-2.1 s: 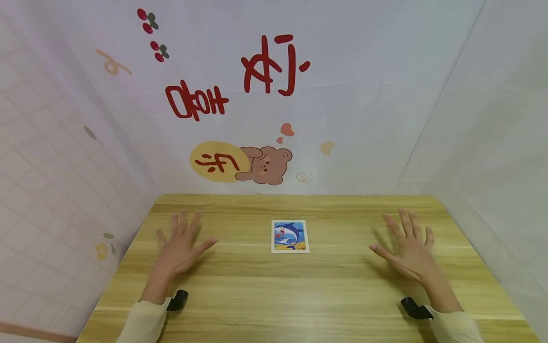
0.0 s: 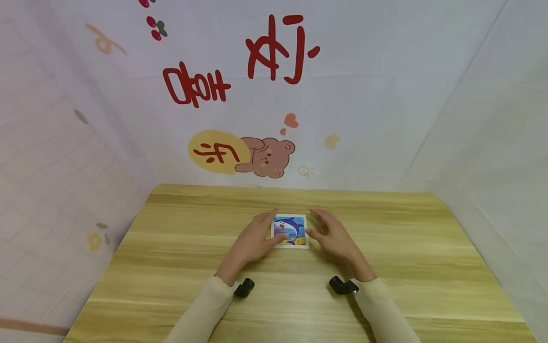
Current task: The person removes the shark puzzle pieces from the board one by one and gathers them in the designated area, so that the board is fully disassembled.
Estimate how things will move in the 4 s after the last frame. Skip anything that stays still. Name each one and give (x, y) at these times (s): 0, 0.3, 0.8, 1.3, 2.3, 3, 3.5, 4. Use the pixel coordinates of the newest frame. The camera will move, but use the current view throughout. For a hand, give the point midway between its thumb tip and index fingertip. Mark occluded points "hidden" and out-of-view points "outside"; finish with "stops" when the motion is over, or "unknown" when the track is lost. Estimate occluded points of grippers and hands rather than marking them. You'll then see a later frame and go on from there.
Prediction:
left hand: (282, 224) (289, 229) (293, 234) (294, 237) stops

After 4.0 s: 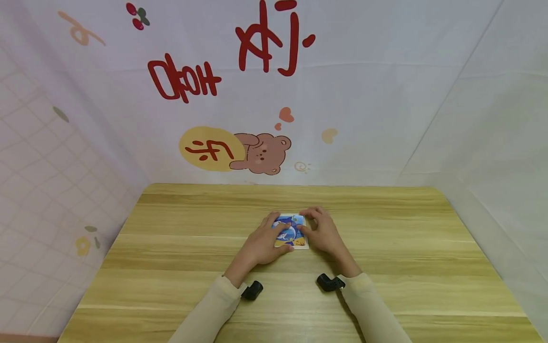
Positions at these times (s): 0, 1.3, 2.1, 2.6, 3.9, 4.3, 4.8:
light blue puzzle piece with shark's back: (298, 219) (313, 217) (352, 213) (372, 215) (376, 220) stops
right hand: (299, 222) (316, 217) (355, 211) (376, 212) (379, 218) (379, 216) (372, 212)

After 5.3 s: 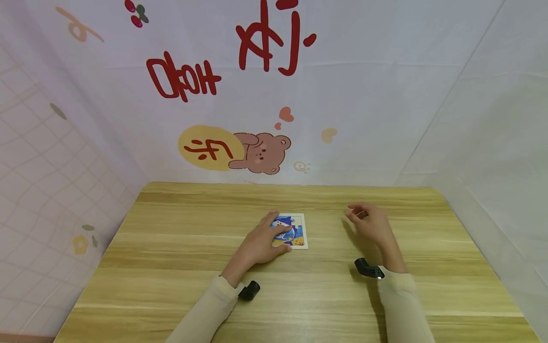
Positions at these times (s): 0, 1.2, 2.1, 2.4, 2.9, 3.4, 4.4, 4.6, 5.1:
dark blue puzzle piece with shark's head: (286, 220) (286, 220) (286, 220) (286, 220) (287, 220) (288, 220) (316, 216) (322, 214) (338, 215)
right hand: (349, 212) (304, 221) (291, 225) (291, 225) (292, 223) (293, 221) (322, 216) (329, 215) (346, 215)

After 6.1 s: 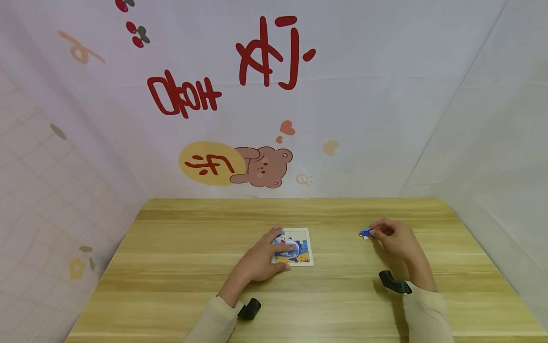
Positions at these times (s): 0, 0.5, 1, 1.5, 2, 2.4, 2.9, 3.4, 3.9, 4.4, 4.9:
right hand: (373, 232) (373, 234) (372, 233) (370, 230) (374, 216) (360, 216) (334, 222) (309, 229) (289, 235) (284, 239) (283, 239)

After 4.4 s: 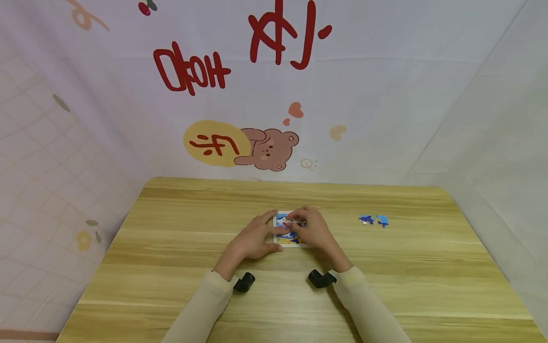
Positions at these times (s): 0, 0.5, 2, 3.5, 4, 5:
blue and white puzzle piece with shark's snout: (282, 218) (281, 219) (282, 217) (322, 216) (340, 216) (352, 221)
right hand: (287, 224) (286, 224) (284, 218) (325, 214) (345, 213) (358, 218)

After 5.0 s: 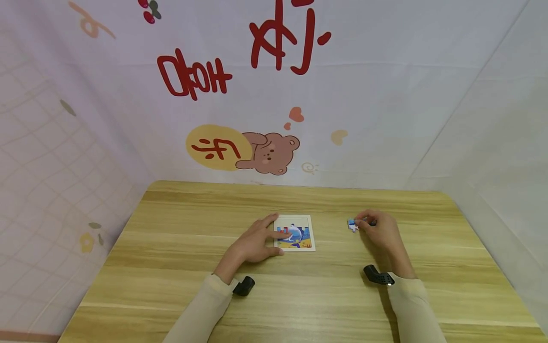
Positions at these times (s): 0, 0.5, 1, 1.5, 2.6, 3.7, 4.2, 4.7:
right hand: (359, 222) (358, 225) (357, 224) (357, 220) (320, 225) (306, 235) stops

